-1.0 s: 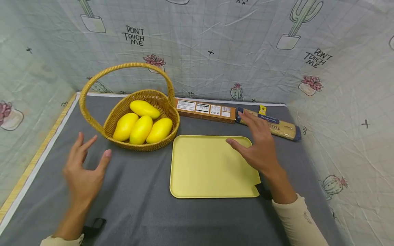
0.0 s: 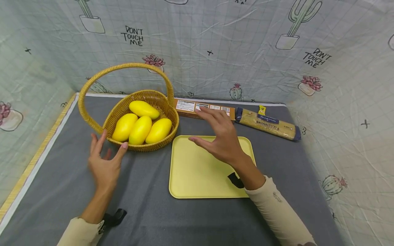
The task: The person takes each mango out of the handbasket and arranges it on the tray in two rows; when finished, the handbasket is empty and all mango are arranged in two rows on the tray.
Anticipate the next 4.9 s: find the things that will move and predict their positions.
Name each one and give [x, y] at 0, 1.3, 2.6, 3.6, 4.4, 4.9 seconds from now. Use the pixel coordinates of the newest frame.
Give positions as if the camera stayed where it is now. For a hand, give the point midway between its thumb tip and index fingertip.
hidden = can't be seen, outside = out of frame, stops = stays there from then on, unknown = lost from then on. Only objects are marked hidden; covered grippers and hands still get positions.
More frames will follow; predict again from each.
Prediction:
yellow mango: [159, 131] [159, 131] [156, 132] [156, 125] [173, 123] [186, 131]
right hand: [192, 126] [158, 124] [152, 132] [152, 122] [172, 120] [185, 128]

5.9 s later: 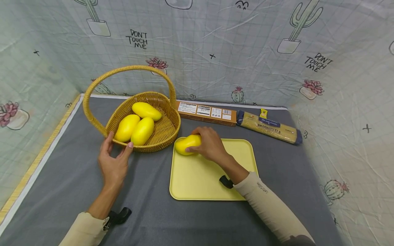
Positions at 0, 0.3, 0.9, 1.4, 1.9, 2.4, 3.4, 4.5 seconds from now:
yellow mango: [143, 131] [143, 131] [143, 131] [143, 131] [143, 131] [141, 132] [144, 135] [153, 127]
right hand: [187, 142] [186, 142] [178, 131] [158, 126] [142, 126] [134, 127] [139, 137] [151, 126]

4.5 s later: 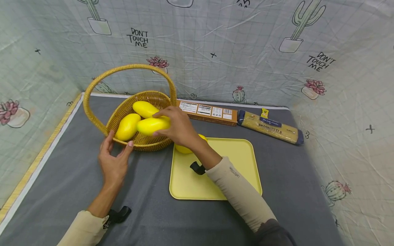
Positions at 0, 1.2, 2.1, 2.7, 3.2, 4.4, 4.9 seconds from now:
yellow mango: [153, 126] [202, 129] [227, 141] [229, 144] stops
right hand: [151, 126] [200, 129] [226, 140] [227, 143] [228, 144] [169, 118] [151, 112]

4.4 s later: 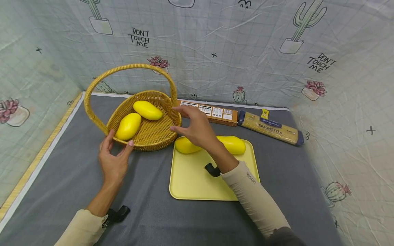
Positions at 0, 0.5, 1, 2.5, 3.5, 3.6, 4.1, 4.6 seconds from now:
yellow mango: [148, 110] [148, 110] [148, 110] [144, 108] [154, 116] [157, 119] [172, 132] [185, 151]
right hand: [169, 118] [151, 112] [144, 107] [141, 106] [152, 117] [155, 119] [171, 134] [183, 154]

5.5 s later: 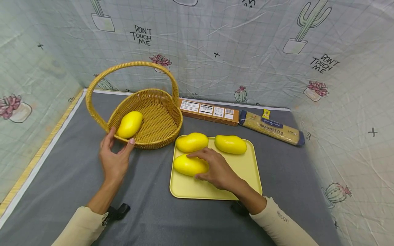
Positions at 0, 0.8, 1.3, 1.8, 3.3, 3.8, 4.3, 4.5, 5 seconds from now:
yellow mango: [130, 124] [130, 124] [130, 124] [129, 125] [132, 130] [138, 128] [147, 124] [152, 123] [172, 128]
right hand: [190, 168] [170, 141] [141, 127] [126, 121] [130, 129] [137, 129] [146, 124] [151, 124] [171, 129]

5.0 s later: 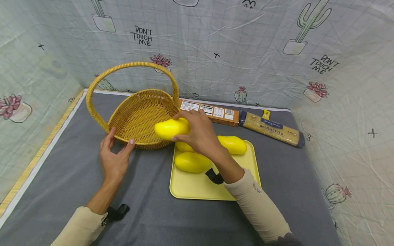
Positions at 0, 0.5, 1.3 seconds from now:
yellow mango: [172, 128] [197, 139] [228, 161]
right hand: [171, 129] [196, 139] [227, 162]

